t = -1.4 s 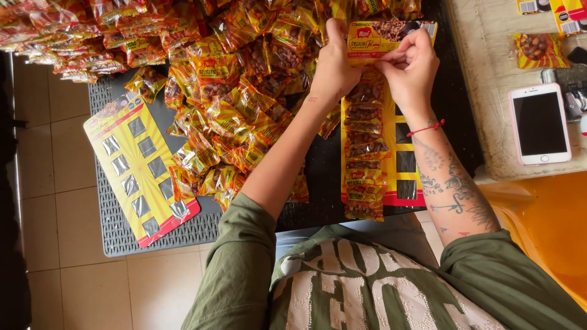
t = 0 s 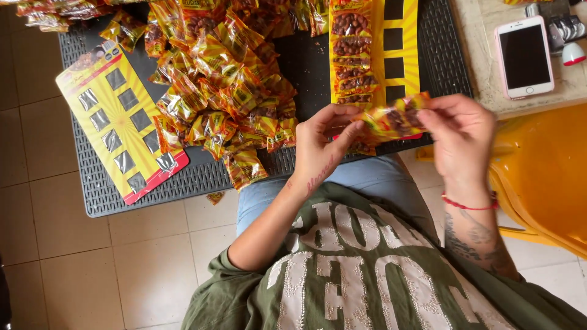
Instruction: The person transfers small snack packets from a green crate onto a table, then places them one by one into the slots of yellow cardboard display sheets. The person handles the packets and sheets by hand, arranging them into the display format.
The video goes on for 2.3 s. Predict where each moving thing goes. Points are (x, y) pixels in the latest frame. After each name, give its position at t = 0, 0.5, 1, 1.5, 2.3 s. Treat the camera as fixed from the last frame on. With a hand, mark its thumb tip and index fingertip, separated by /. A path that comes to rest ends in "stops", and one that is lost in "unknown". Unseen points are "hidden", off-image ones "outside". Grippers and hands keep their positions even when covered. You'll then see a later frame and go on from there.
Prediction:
yellow-orange snack packet: (393, 120) (403, 133) (399, 122) (398, 117) (398, 117)
yellow-orange snack packet: hidden hidden (244, 97) (359, 126) (369, 139)
left hand: (363, 122)/(359, 114) (351, 127)/(349, 119) (256, 111)/(229, 80) (347, 148)/(349, 136) (356, 152)/(349, 134)
right hand: (418, 110)/(427, 104) (396, 110)/(405, 100) (382, 132)/(387, 121) (359, 144)/(363, 132) (368, 143)/(377, 130)

